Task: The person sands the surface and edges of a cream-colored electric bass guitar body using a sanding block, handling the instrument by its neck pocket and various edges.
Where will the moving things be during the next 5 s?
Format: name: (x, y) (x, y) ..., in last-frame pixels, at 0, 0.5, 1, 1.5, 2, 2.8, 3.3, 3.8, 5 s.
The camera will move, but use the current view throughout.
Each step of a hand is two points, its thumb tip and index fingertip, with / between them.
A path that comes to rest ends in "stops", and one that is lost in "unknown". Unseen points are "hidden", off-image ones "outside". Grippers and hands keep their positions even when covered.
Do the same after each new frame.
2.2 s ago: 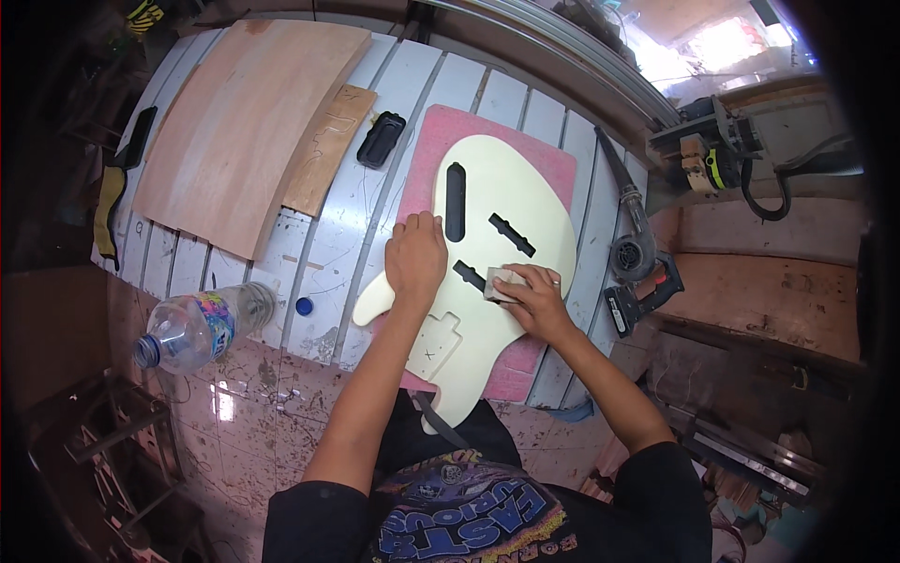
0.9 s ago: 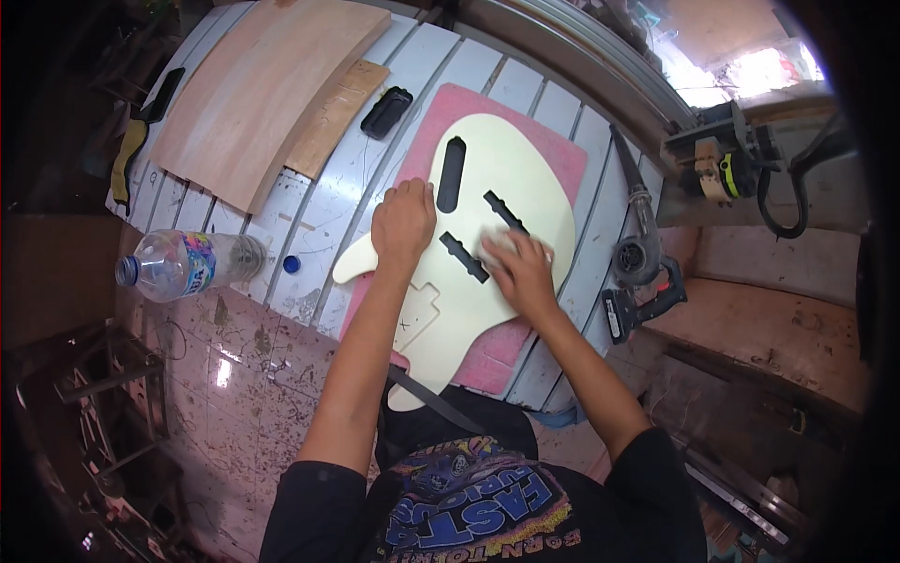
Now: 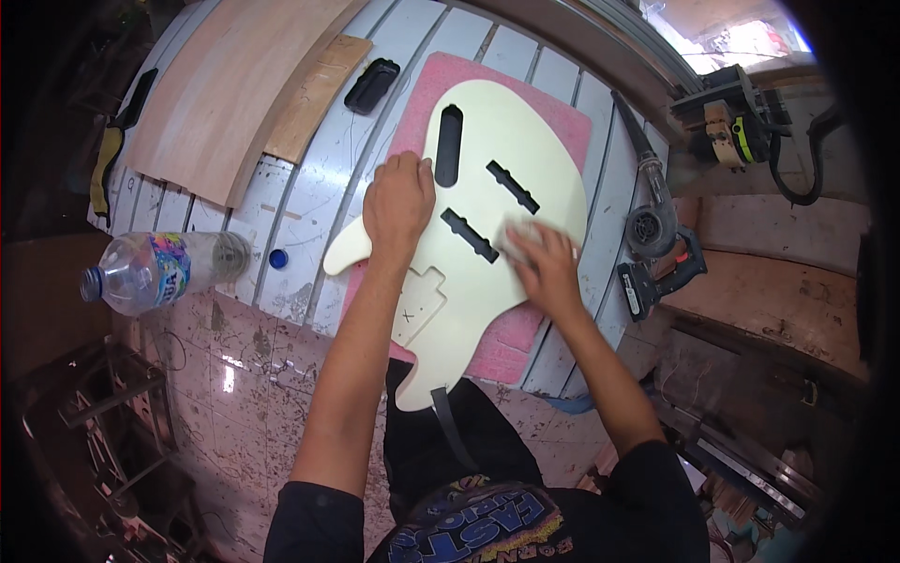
gray sanding block: (519, 236) (524, 213) (523, 259) (517, 267) (532, 214) (501, 247) (543, 206) (546, 211) (575, 220)
left hand: (425, 165)/(414, 169) (462, 439)/(463, 432) (459, 364)/(446, 339) (452, 177)/(408, 159) (437, 173)/(411, 158) stops
right hand: (512, 266)/(507, 235) (510, 252)/(510, 220) (517, 274)/(520, 241) (515, 271)/(514, 239) (524, 241)/(521, 207) (504, 276)/(490, 247) (522, 244)/(516, 212) (537, 244)/(534, 210) (562, 235)/(577, 209)

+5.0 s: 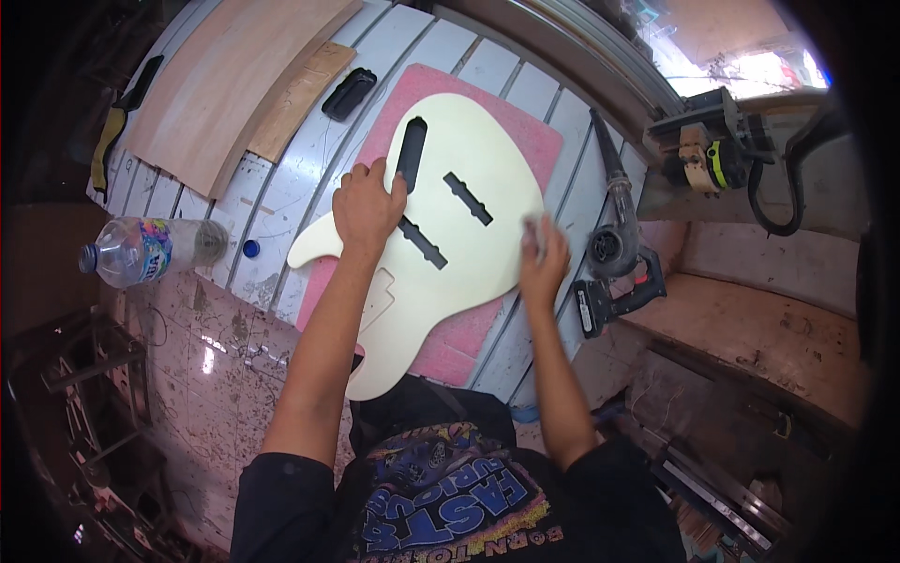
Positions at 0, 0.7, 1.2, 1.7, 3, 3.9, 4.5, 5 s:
gray sanding block: (534, 234) (543, 215) (523, 257) (512, 272) (540, 229) (522, 245) (504, 280) (503, 268)
right hand: (519, 248)/(538, 224) (532, 224)/(550, 203) (514, 261)/(534, 238) (503, 277)/(519, 253) (522, 248)/(540, 223) (512, 253)/(528, 229) (495, 287)/(507, 260) (495, 283)/(508, 257)

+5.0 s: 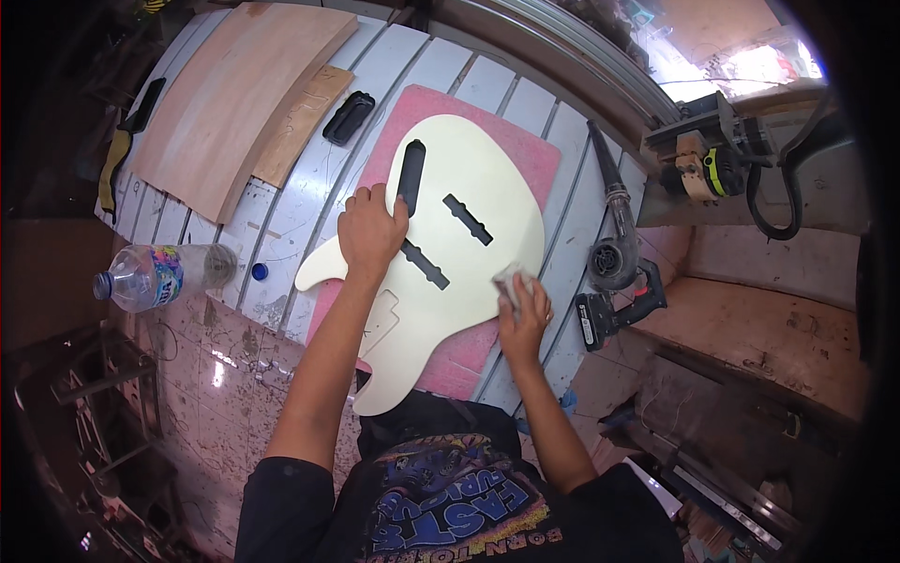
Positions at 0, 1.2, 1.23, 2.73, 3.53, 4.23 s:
gray sanding block: (510, 286) (518, 282) (516, 291) (498, 237) (475, 290) (538, 202)
right hand: (502, 300)/(515, 275) (514, 283)/(530, 262) (513, 287)/(528, 265) (493, 256)/(491, 228) (480, 296)/(478, 264) (522, 232)/(530, 203)

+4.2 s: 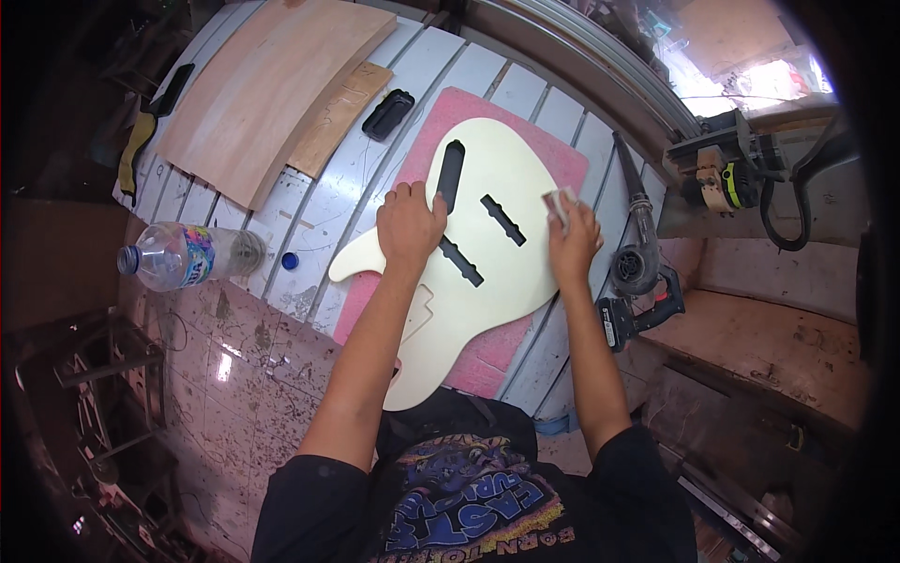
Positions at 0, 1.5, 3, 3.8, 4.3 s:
gray sanding block: (560, 207) (464, 310) (454, 307) (513, 364) (556, 380)
left hand: (436, 198)/(418, 196) (427, 198)/(409, 197) (426, 193)/(405, 191) (478, 245)/(463, 197) (486, 331)/(495, 293)
right hand: (544, 236)/(552, 208) (471, 318)/(464, 292) (461, 316)/(452, 295) (501, 379)/(514, 352) (554, 380)/(561, 360)

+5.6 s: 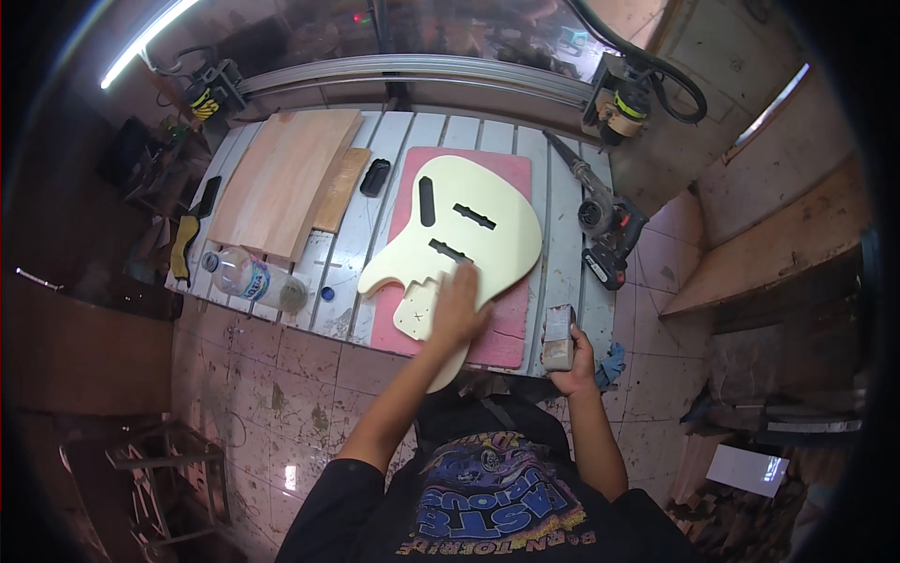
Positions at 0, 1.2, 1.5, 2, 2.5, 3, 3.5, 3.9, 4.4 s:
gray sanding block: (558, 338) (553, 327) (567, 335) (551, 332) (544, 331) (554, 343) (574, 355) (578, 342) (567, 331)
left hand: (487, 302)/(467, 265) (433, 281)/(399, 252) (419, 269)/(384, 251) (476, 371)/(458, 333) (493, 323)/(476, 288) (508, 298)/(487, 258) (516, 287)/(514, 250) (506, 290)/(483, 248) (485, 305)/(506, 277)
right hand: (574, 326)/(557, 321) (567, 314)/(553, 310) (580, 322)/(566, 318) (565, 319)/(553, 309) (554, 318)/(543, 304) (565, 332)/(556, 315) (591, 345)/(574, 330) (598, 335)/(577, 319) (586, 323)/(568, 311)

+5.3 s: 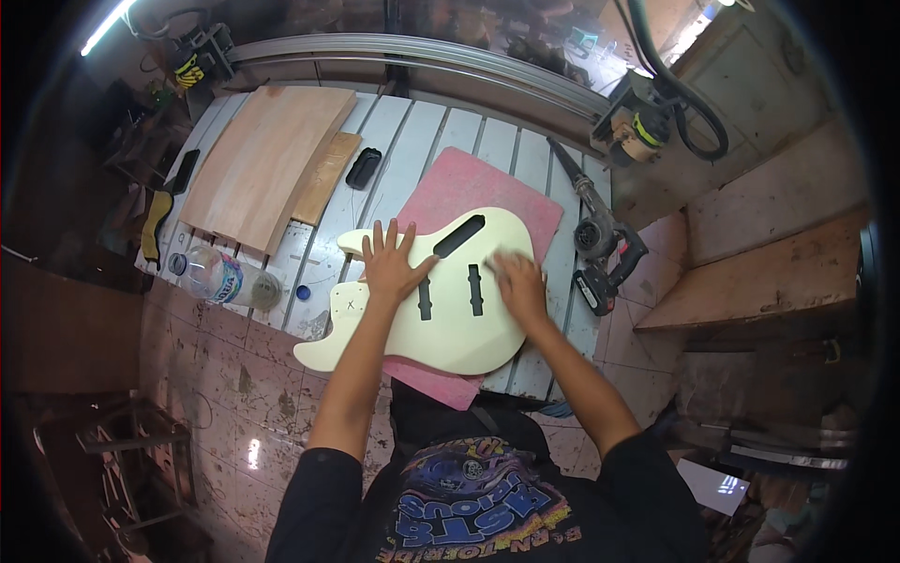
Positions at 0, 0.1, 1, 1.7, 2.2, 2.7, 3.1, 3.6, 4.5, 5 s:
gray sanding block: (503, 266) (490, 318) (490, 300) (480, 323) (491, 305) (529, 252) (535, 246) (522, 283) (468, 344) (508, 306)
right hand: (498, 287)/(491, 265) (494, 322)/(484, 303) (491, 318)/(481, 295) (486, 330)/(475, 308) (495, 325)/(487, 301) (516, 284)/(519, 260) (524, 271)/(530, 249) (514, 299)/(517, 277) (472, 356)/(466, 333) (497, 332)/(495, 310)

